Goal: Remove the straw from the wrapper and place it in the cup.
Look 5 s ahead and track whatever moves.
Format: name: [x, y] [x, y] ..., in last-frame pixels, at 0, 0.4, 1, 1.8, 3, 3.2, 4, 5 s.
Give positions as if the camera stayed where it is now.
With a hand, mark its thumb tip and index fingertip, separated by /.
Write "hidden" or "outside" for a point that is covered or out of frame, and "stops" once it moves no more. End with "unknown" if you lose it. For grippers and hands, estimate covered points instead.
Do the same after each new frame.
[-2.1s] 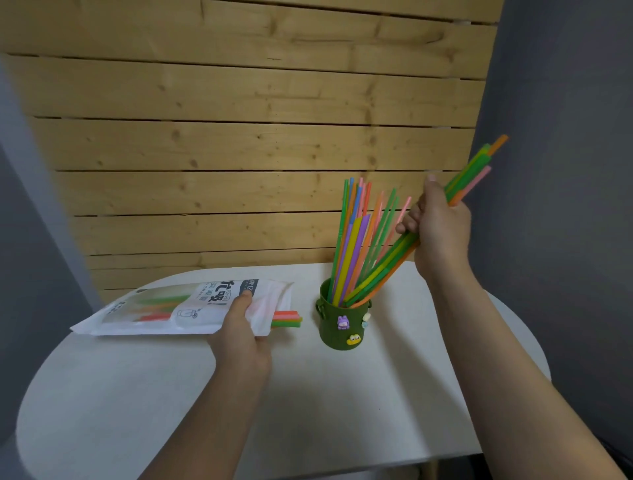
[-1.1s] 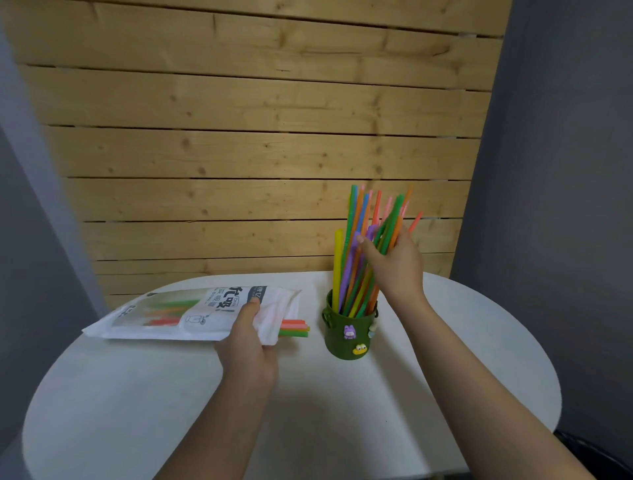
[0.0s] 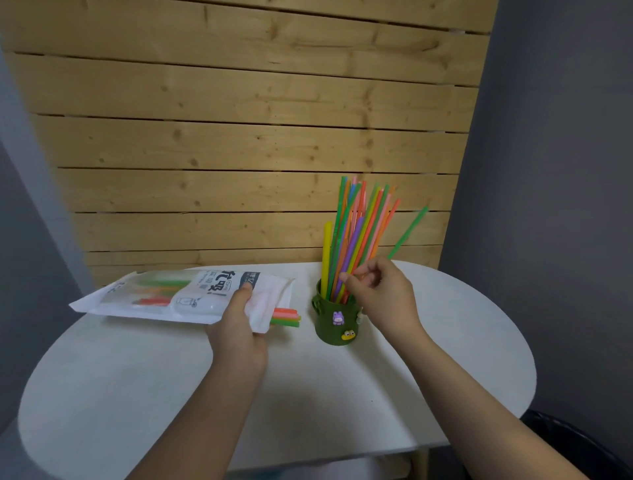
white plastic straw wrapper: [190, 296] [183, 253] [173, 298] [187, 303] [175, 307] [176, 306] [185, 303] [183, 301]
bunch of mostly pink straws with green and yellow: [218, 309] [222, 286] [264, 298] [302, 295] [433, 242] [425, 241] [361, 248] [370, 257]
left hand: [251, 281]/[230, 279] [271, 271]/[230, 261] [244, 283]/[222, 280] [253, 289]/[236, 284] [240, 290]/[232, 289] [243, 288]/[232, 288] [248, 288]/[234, 284] [248, 288]/[236, 283]
right hand: [342, 271]/[355, 276] [323, 290]/[297, 311] [320, 275]/[327, 284] [334, 259]/[328, 267] [470, 195]/[474, 216] [455, 188]/[455, 211] [359, 219]/[364, 241] [386, 237]/[418, 221]

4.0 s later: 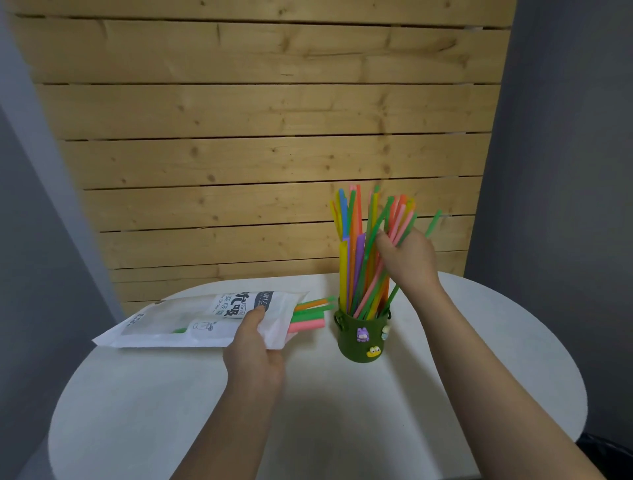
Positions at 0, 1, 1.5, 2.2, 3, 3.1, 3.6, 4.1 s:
white plastic straw wrapper: [206, 321] [204, 319] [222, 317] [189, 257] [193, 314] [201, 313] [200, 316] [211, 321]
bunch of mostly pink straws with green and yellow: [384, 259] [394, 269] hidden hidden hidden hidden hidden hidden
bunch of green, pink and orange straws: [253, 323] [253, 322] [270, 321] [262, 302] [297, 324] [301, 326] [370, 300] [430, 274]
left hand: [268, 304]/[254, 299] [269, 304]/[256, 299] [281, 302]/[272, 297] [287, 287]/[253, 271] [264, 300]/[251, 293] [267, 301]/[259, 293] [261, 298]/[251, 289] [260, 302]/[250, 294]
right hand: [380, 228]/[387, 251] [411, 247]/[445, 229] [397, 280]/[404, 262] [351, 305]/[329, 319] [341, 304]/[346, 305] [332, 307]/[332, 306] [380, 273]/[360, 286] [443, 251]/[432, 260]

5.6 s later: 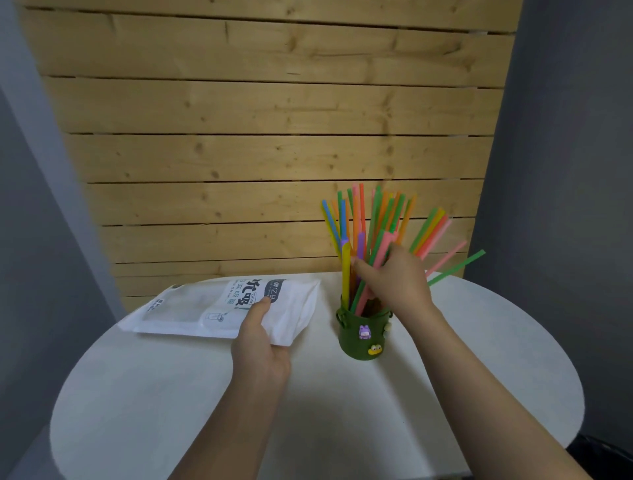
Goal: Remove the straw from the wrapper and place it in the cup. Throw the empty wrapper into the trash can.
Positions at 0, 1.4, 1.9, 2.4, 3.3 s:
white plastic straw wrapper: [226, 309] [249, 318] [423, 347] outside outside
left hand: [274, 295]/[264, 286] [303, 310]/[304, 297] [411, 348]/[415, 346] outside outside
right hand: [351, 254]/[371, 268] [341, 295]/[343, 317] [536, 303]/[530, 332] outside outside

